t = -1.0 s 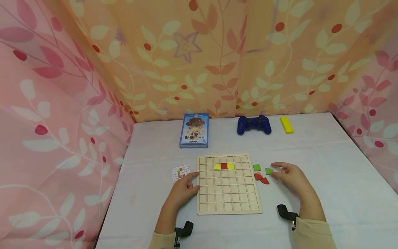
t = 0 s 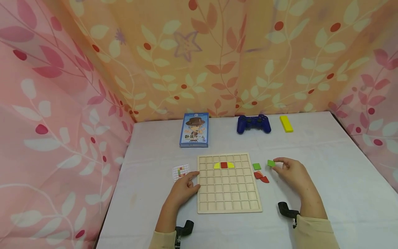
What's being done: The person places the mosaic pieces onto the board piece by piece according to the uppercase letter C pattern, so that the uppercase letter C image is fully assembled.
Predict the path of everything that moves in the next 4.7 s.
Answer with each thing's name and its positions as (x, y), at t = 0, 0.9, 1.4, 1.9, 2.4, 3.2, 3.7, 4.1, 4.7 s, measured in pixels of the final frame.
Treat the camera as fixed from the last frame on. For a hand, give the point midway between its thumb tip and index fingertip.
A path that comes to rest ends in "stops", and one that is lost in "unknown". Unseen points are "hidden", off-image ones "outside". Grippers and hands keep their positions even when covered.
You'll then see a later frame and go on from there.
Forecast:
green square tile: (271, 163) (260, 148) (245, 147) (228, 154) (219, 160) (217, 171) stops
right hand: (274, 165) (262, 149) (247, 149) (229, 156) (220, 162) (218, 173) stops

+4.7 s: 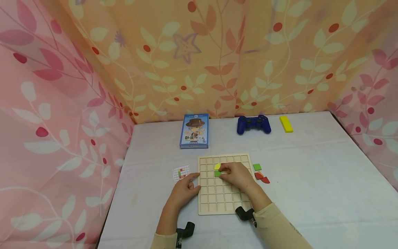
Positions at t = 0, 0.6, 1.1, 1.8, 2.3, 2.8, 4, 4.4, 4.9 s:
green square tile: (257, 167) (257, 167) (257, 167) (257, 167) (257, 167) (257, 167) (258, 165) (260, 163) (260, 158)
right hand: (218, 175) (221, 169) (228, 160) (245, 152) (255, 153) (258, 162) (260, 166) (261, 165) (262, 160)

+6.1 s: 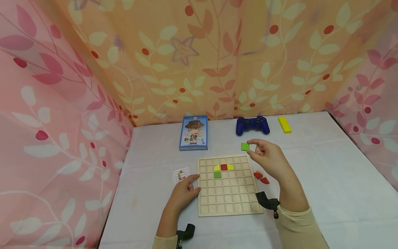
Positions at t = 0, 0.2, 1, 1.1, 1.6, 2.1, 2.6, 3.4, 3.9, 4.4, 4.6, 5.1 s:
green square tile: (245, 147) (238, 148) (218, 163) (216, 166) (217, 177) (218, 182) stops
right hand: (247, 148) (240, 149) (219, 165) (218, 168) (217, 179) (219, 184) (219, 184) (220, 178) (230, 169) (252, 162) (261, 163) (263, 176)

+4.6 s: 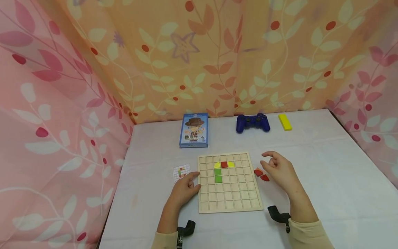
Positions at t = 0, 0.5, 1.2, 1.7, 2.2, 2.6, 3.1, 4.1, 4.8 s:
red quarter-circle tile: (265, 178) (264, 177) (263, 177) (264, 177) (263, 180) (261, 179) (261, 176) (262, 173) (244, 163)
right hand: (261, 160) (263, 174) (264, 178) (264, 181) (265, 183) (263, 181) (263, 179) (264, 176) (245, 168)

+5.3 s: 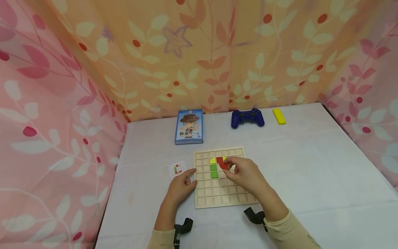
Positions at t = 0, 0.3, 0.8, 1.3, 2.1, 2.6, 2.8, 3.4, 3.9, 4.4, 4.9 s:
red quarter-circle tile: (224, 166) (217, 174) (214, 184) stops
right hand: (224, 170) (216, 177) (214, 187) (215, 188) (215, 185) (219, 178) (225, 174) (251, 163) (256, 168) (254, 168) (262, 169)

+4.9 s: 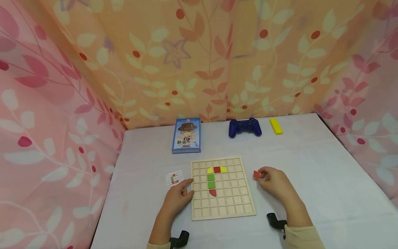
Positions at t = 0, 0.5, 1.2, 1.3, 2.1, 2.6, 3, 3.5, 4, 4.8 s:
orange square tile: (259, 177) (261, 172) (255, 163) (252, 163) (225, 175) (218, 185) (220, 188) stops
right hand: (259, 178) (263, 174) (258, 165) (255, 165) (227, 177) (219, 187) (220, 191) stops

